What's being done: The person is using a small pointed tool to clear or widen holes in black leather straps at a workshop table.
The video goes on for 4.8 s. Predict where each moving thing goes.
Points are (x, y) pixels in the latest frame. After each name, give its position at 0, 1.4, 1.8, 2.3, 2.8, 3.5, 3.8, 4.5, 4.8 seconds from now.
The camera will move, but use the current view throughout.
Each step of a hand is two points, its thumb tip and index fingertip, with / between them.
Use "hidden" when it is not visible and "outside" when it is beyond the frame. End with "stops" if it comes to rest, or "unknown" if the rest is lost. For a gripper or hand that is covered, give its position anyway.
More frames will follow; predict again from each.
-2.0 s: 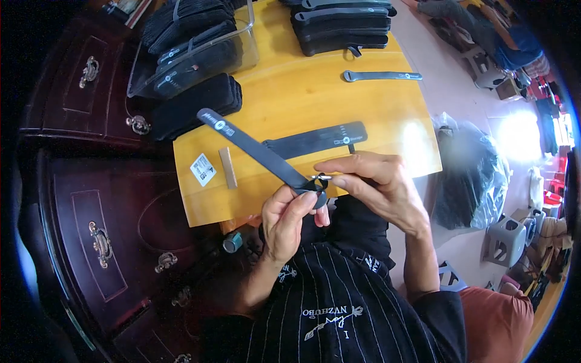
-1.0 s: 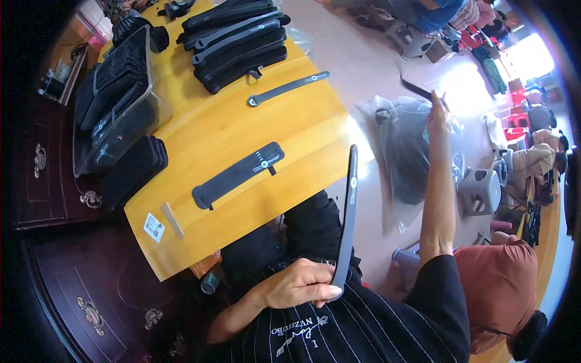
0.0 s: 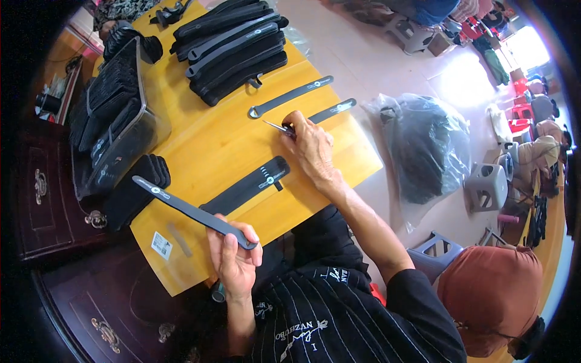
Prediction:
small pointed tool with purple handle: (283, 129) (258, 248) (252, 247) (244, 244) (245, 233) (251, 235) (246, 243) (256, 246) (242, 228)
black strap with logo: (194, 212) (178, 271) (207, 301) (262, 296) (273, 277) (279, 296) (187, 283) (176, 246) (182, 236)
black strap with logo: (325, 114) (313, 117) stops
left hand: (227, 234)/(232, 220) (217, 255)/(217, 235) (239, 251)/(228, 246) (243, 256)/(239, 253) (243, 247)/(245, 242) (254, 254)/(255, 254) (244, 266)/(232, 258) (253, 241)/(253, 243) (250, 248)/(258, 254)
right hand: (284, 135)/(290, 124) (268, 253)/(258, 239) (268, 253)/(255, 240) (259, 251)/(248, 242) (253, 239)/(245, 231) (260, 244)/(245, 220) (267, 251)/(243, 237) (279, 256)/(262, 239) (267, 237)/(250, 224)

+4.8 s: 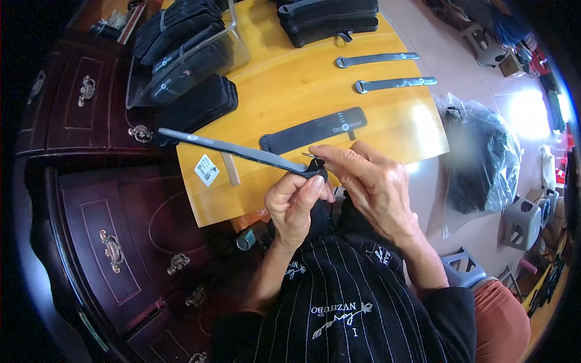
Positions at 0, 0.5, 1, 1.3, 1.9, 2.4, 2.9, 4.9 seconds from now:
small pointed tool with purple handle: (314, 157) (365, 175) (512, 140) (483, 141) (403, 148) (392, 147) (348, 181) (319, 173)
black strap with logo: (243, 152) (268, 137) (441, 221) (380, 174) (289, 142) (264, 149) (251, 170) (326, 225)
left hand: (315, 182)/(319, 192) (331, 196)/(337, 205) (397, 276)/(372, 273) (379, 254)/(362, 260) (329, 202)/(315, 173) (286, 174)/(284, 147) (304, 172)/(296, 147) (306, 193)/(317, 178)
right hand: (337, 174)/(324, 154) (339, 187)/(338, 181) (504, 135)/(501, 139) (518, 151)/(514, 153) (403, 152)/(410, 145) (387, 153)/(399, 146) (358, 191)/(355, 177) (328, 190)/(320, 168)

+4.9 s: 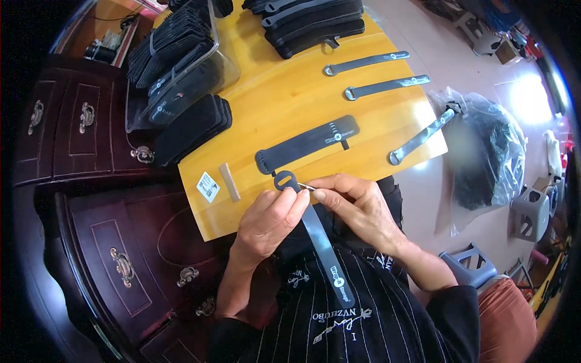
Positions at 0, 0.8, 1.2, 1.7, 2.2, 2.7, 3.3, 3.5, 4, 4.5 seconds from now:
small pointed tool with purple handle: (309, 188) (309, 182) (301, 186) (292, 191) (287, 184) (221, 208) (229, 199) (225, 179) outside (269, 54)
black strap with logo: (318, 238) (217, 173) (214, 207) (211, 206) (238, 198) (248, 162) (227, 218) (231, 229) (273, 316) (271, 281)
black strap with logo: hidden hidden hidden hidden hidden hidden hidden hidden (278, 28) (251, 74)
left hand: (298, 207)/(306, 193) (293, 191)/(275, 183) (299, 192)/(300, 198) (283, 211)/(288, 224) (273, 221)/(282, 239) (217, 229)/(235, 202) (210, 218)/(228, 211) (221, 239)/(239, 243) (246, 337)/(254, 333) (236, 313)/(245, 314)
right hand: (319, 204)/(309, 183) (332, 199)/(321, 176) (319, 213)/(309, 187) (312, 194)/(296, 175) (268, 200)/(283, 195) (223, 222)/(246, 208) (220, 226)/(222, 206) (206, 202)/(228, 199) outside (268, 63)/(272, 54)

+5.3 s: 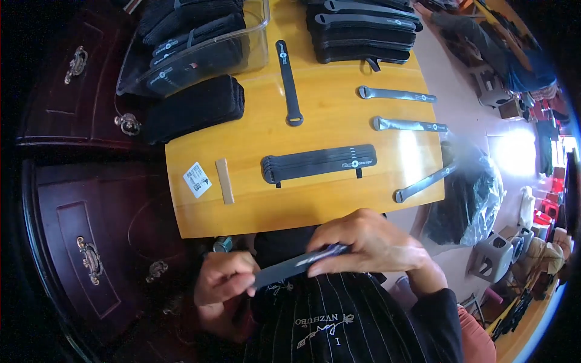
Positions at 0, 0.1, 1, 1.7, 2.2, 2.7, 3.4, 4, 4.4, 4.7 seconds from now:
small pointed tool with purple handle: (327, 253) (355, 230) (404, 174) (399, 166) (398, 165) (391, 165) (388, 163) (387, 160) (386, 160) (416, 180)
black strap with logo: (289, 269) (300, 248) (327, 187) (326, 179) (326, 178) (320, 179) (321, 177) stops
left hand: (249, 277)/(253, 282) (254, 249)/(255, 256) (272, 193)/(274, 186) (273, 185)/(266, 185) (274, 184)/(266, 184) (269, 184)/(262, 185) (269, 182)/(262, 186) (270, 181)/(261, 185) (268, 181)/(262, 183) (280, 181)/(273, 182)
right hand: (317, 273)/(316, 255) (344, 248)/(349, 237) (385, 185)/(392, 187) (381, 175)/(389, 177) (379, 174)/(388, 176) (376, 175)/(382, 173) (376, 169)/(385, 173) (374, 168)/(390, 164) (374, 167)/(386, 162) (411, 192)/(415, 180)

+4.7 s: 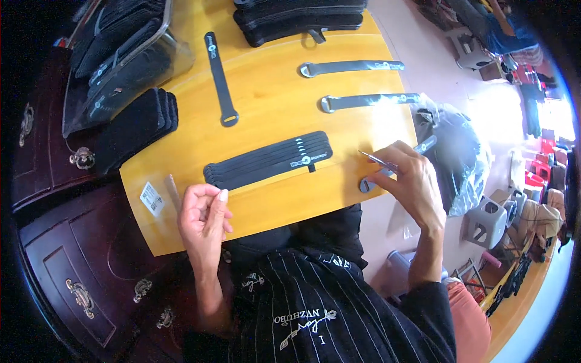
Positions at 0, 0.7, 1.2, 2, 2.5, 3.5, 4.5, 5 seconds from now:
small pointed tool with purple handle: (381, 162) (334, 185) (356, 172) (355, 162) (358, 161) (343, 157) (370, 101) (307, 215)
black strap with logo: (370, 101) (370, 101) (370, 101) (370, 101) (370, 101) (370, 101) (359, 104) (315, 210)
black strap with logo: (399, 163) (332, 189) (270, 196) (265, 185) (269, 181) (267, 179) (272, 175) (272, 175)
left hand: (222, 192)/(217, 194) (287, 207)/(284, 204) (222, 210)/(226, 205) (222, 195)/(215, 193) (225, 190)/(216, 191) (218, 195)/(208, 197) (219, 189)/(215, 191) (274, 228)/(268, 212)
right hand: (376, 178)/(380, 163) (330, 197)/(336, 187) (341, 186)/(348, 183) (335, 175)/(346, 175) (339, 172)/(348, 174) (327, 163)/(344, 164) (365, 110)/(370, 100) (305, 221)/(308, 212)

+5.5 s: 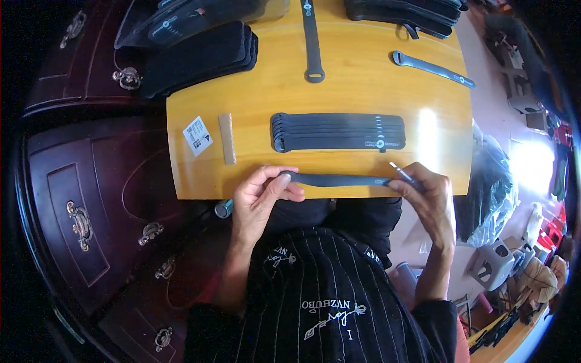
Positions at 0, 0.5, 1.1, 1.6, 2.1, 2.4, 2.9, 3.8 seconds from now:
small pointed tool with purple handle: (408, 178) (424, 166) (418, 162) (417, 156) (417, 155) (414, 155) (414, 157) (294, 278)
black strap with logo: (340, 181) (344, 167) (339, 157) (336, 154) (336, 153) (337, 153) (336, 153) (291, 197)
left hand: (286, 177)/(293, 171) (275, 164)/(279, 159) (279, 154)/(275, 148) (278, 153)/(273, 151) (280, 153)/(273, 153) (278, 156)/(271, 152) (278, 154)/(273, 149) (278, 154)/(271, 154)
right hand: (394, 183)/(401, 181) (407, 174)/(412, 177) (402, 168)/(407, 172) (400, 164)/(406, 167) (401, 158)/(406, 164) (400, 157)/(405, 165) (399, 159)/(405, 167) (303, 278)/(307, 266)

